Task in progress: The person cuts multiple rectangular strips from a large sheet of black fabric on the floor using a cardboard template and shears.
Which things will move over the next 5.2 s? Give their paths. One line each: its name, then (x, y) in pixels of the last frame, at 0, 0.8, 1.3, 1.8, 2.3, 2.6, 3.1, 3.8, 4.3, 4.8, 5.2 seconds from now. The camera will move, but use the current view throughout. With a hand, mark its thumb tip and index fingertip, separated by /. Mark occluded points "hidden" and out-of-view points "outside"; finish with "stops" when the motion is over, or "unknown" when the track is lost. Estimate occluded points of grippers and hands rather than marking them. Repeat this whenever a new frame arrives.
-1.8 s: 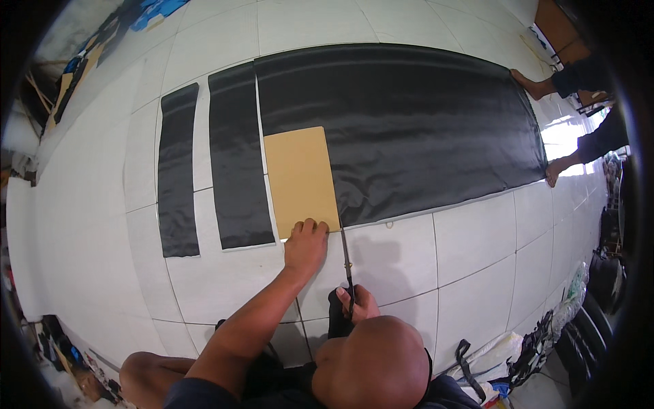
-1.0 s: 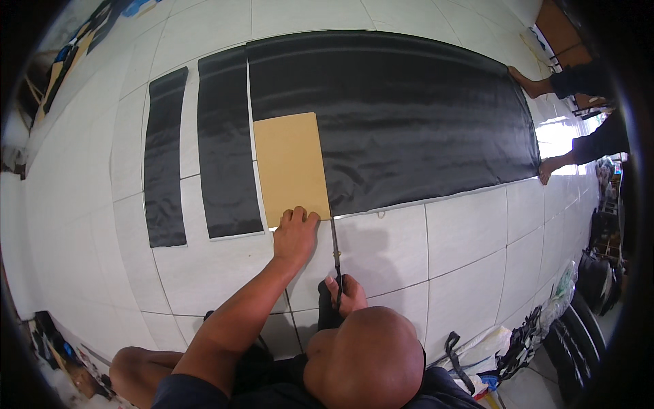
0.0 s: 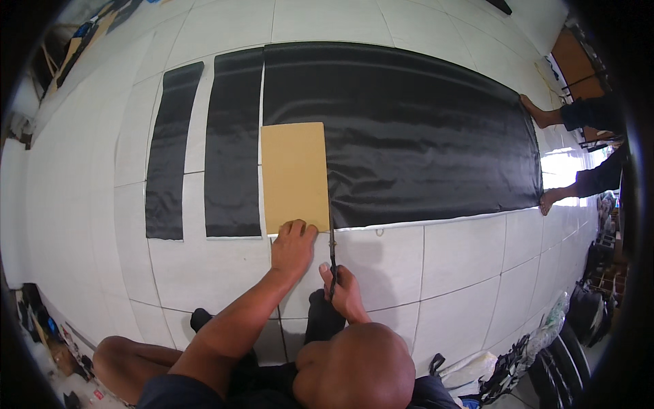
tan cardboard template: (295, 178) (295, 178) (295, 178) (295, 178) (295, 178) (295, 178) (295, 178) (295, 178) (288, 181) (282, 169) (365, 163)
large black-handled shears: (333, 246) (333, 236) (330, 214) (330, 194) (325, 143) (323, 113) (320, 71) (340, 106) (385, 177) (391, 177) (419, 161)
left hand: (309, 240)/(311, 233) (328, 255)/(329, 224) (322, 257)/(322, 229) (324, 257)/(321, 230) (328, 258)/(328, 228) (329, 260)/(329, 230) (329, 264)/(331, 233) (330, 248)/(320, 217) (287, 196)/(253, 162) (259, 168)/(259, 156) (338, 162)/(333, 153)
right hand: (322, 265)/(329, 282) (324, 254)/(327, 272) (318, 231)/(320, 248) (318, 211)/(327, 231) (313, 155)/(321, 179) (312, 120)/(316, 147) (308, 75)/(314, 96) (325, 131)/(337, 144) (370, 211)/(382, 220) (373, 218)/(385, 215) (388, 196)/(400, 192)

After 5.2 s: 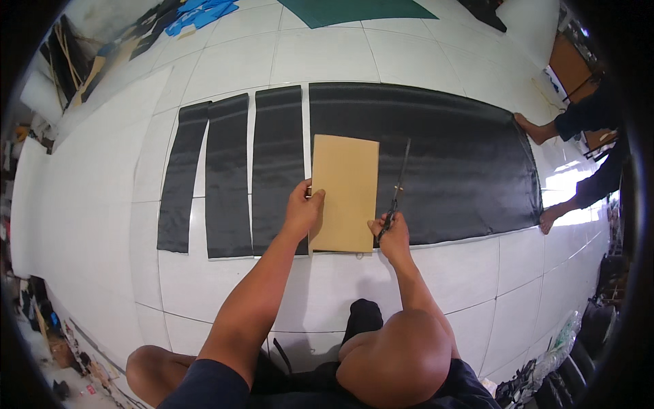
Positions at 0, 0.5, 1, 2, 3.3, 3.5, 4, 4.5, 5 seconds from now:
large black-handled shears: (398, 189) (379, 190) (373, 188) (385, 297) (369, 287) (367, 279) (367, 272) (373, 267) (372, 269)
left hand: (318, 192)/(315, 184) (351, 275)/(352, 251) (360, 280)/(358, 251) (358, 266)/(356, 247) (354, 257)/(355, 251) (354, 257)/(354, 252) (355, 257)/(354, 252) (358, 278)/(362, 253) (364, 279)/(365, 250)
right hand: (368, 223)/(380, 219) (362, 223)/(375, 220) (365, 220)/(375, 214) (382, 320)/(383, 329) (361, 303)/(362, 315) (359, 298)/(361, 311) (358, 291)/(361, 304) (370, 284)/(371, 303) (363, 288)/(371, 305)

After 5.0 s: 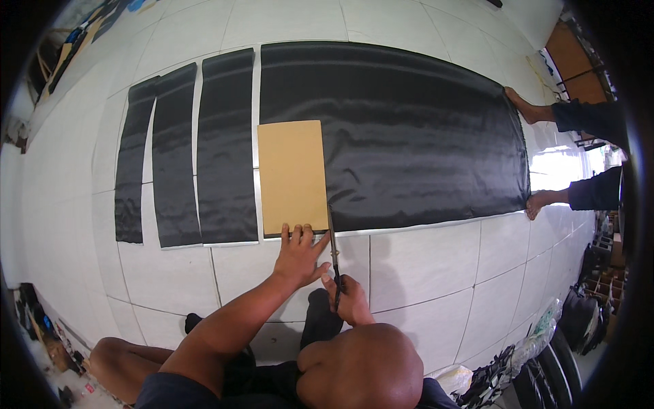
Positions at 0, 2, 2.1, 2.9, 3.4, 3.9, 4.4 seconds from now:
large black-handled shears: (335, 254) (329, 219) (329, 218) (325, 163) (319, 100) (315, 67) (342, 101)
left hand: (327, 265)/(327, 233) (323, 268)/(323, 238) (323, 267)/(323, 238) (326, 265)/(327, 235) (326, 268)/(329, 238) (328, 271)/(331, 241) (313, 232)/(288, 200)
right hand: (324, 276)/(334, 293) (318, 242)/(326, 249) (318, 241)/(326, 248) (311, 177)/(322, 201) (306, 108)/(315, 132) (305, 70)/(308, 95) (334, 127)/(344, 143)

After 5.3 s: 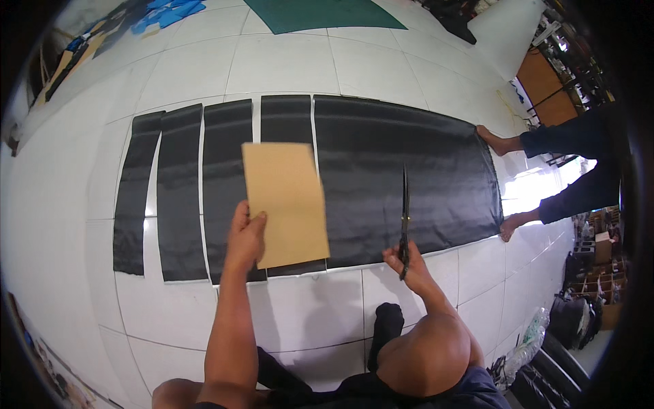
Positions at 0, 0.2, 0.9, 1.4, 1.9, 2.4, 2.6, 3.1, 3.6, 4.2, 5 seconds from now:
tan cardboard template: (287, 203) (334, 206) (337, 216) (339, 215) (333, 215) (339, 215) stops
large black-handled shears: (405, 220) (398, 204) (371, 205) (370, 206) (387, 233) (381, 298) (376, 293) (380, 295) (375, 290) (369, 281) (378, 274)
black fabric strip: (286, 128) (286, 128) (285, 185) (273, 183) stops
left hand: (267, 215)/(268, 206) (313, 221)/(312, 212) (300, 256)/(297, 239) (348, 281)/(345, 260) (347, 279)/(343, 259) (351, 271)/(354, 256) (351, 270)/(354, 258) (352, 268)/(352, 262) (353, 268)/(354, 261) (353, 268)/(353, 262) (362, 290)/(366, 261)
right hand: (388, 254)/(396, 253) (374, 239)/(381, 235) (361, 238)/(370, 233) (361, 237)/(372, 231) (377, 262)/(387, 265) (378, 317)/(378, 321) (378, 317)/(373, 320) (377, 315)/(378, 326) (369, 307)/(373, 321) (364, 298)/(370, 313) (374, 290)/(378, 307)

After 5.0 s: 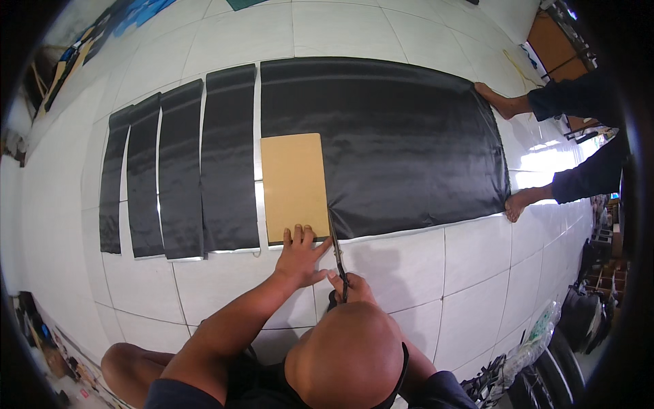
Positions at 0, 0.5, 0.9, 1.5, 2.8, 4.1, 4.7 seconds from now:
tan cardboard template: (295, 187) (295, 187) (295, 187) (295, 187) (295, 190) (359, 181) (353, 184)
large black-handled shears: (338, 256) (333, 244) (330, 196) (323, 138) (354, 111) (410, 181) (392, 183)
black fabric strip: hidden hidden hidden hidden (287, 122) (282, 149) (286, 152)
left hand: (325, 271)/(330, 239) (324, 274)/(326, 241) (325, 275)/(326, 242) (327, 275)/(331, 241) (297, 216)/(257, 195) (281, 170)/(274, 160) (371, 266)/(371, 245)
right hand: (330, 274)/(339, 294) (322, 256)/(330, 274) (318, 210)/(326, 232) (309, 147)/(318, 170) (349, 131)/(361, 148) (389, 214)/(399, 211) (380, 218)/(391, 214)

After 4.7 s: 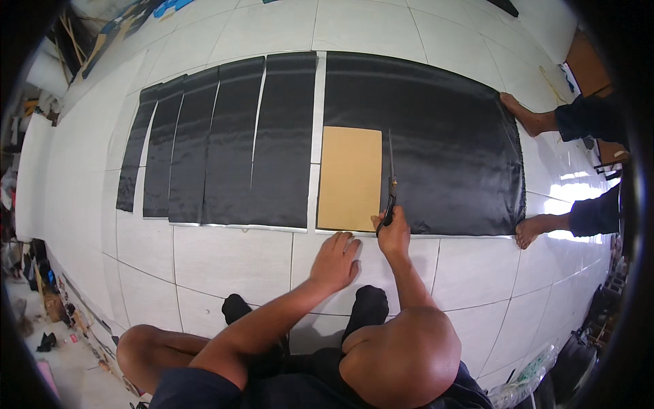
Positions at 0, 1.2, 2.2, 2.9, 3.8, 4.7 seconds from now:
tan cardboard template: (350, 179) (350, 179) (348, 179) (336, 176) stops
large black-handled shears: (392, 184) (395, 274) (369, 276) (372, 275) (369, 259) (373, 246)
left hand: (355, 263)/(358, 242) (355, 251)/(349, 230) (355, 238)/(361, 229) (355, 238)/(356, 224) (362, 239)/(365, 234) (362, 247)/(364, 235)
right hand: (375, 218)/(388, 216) (386, 293)/(390, 304) (359, 292)/(359, 306) (360, 295)/(359, 307) (358, 279)/(362, 295) (362, 264)/(364, 279)

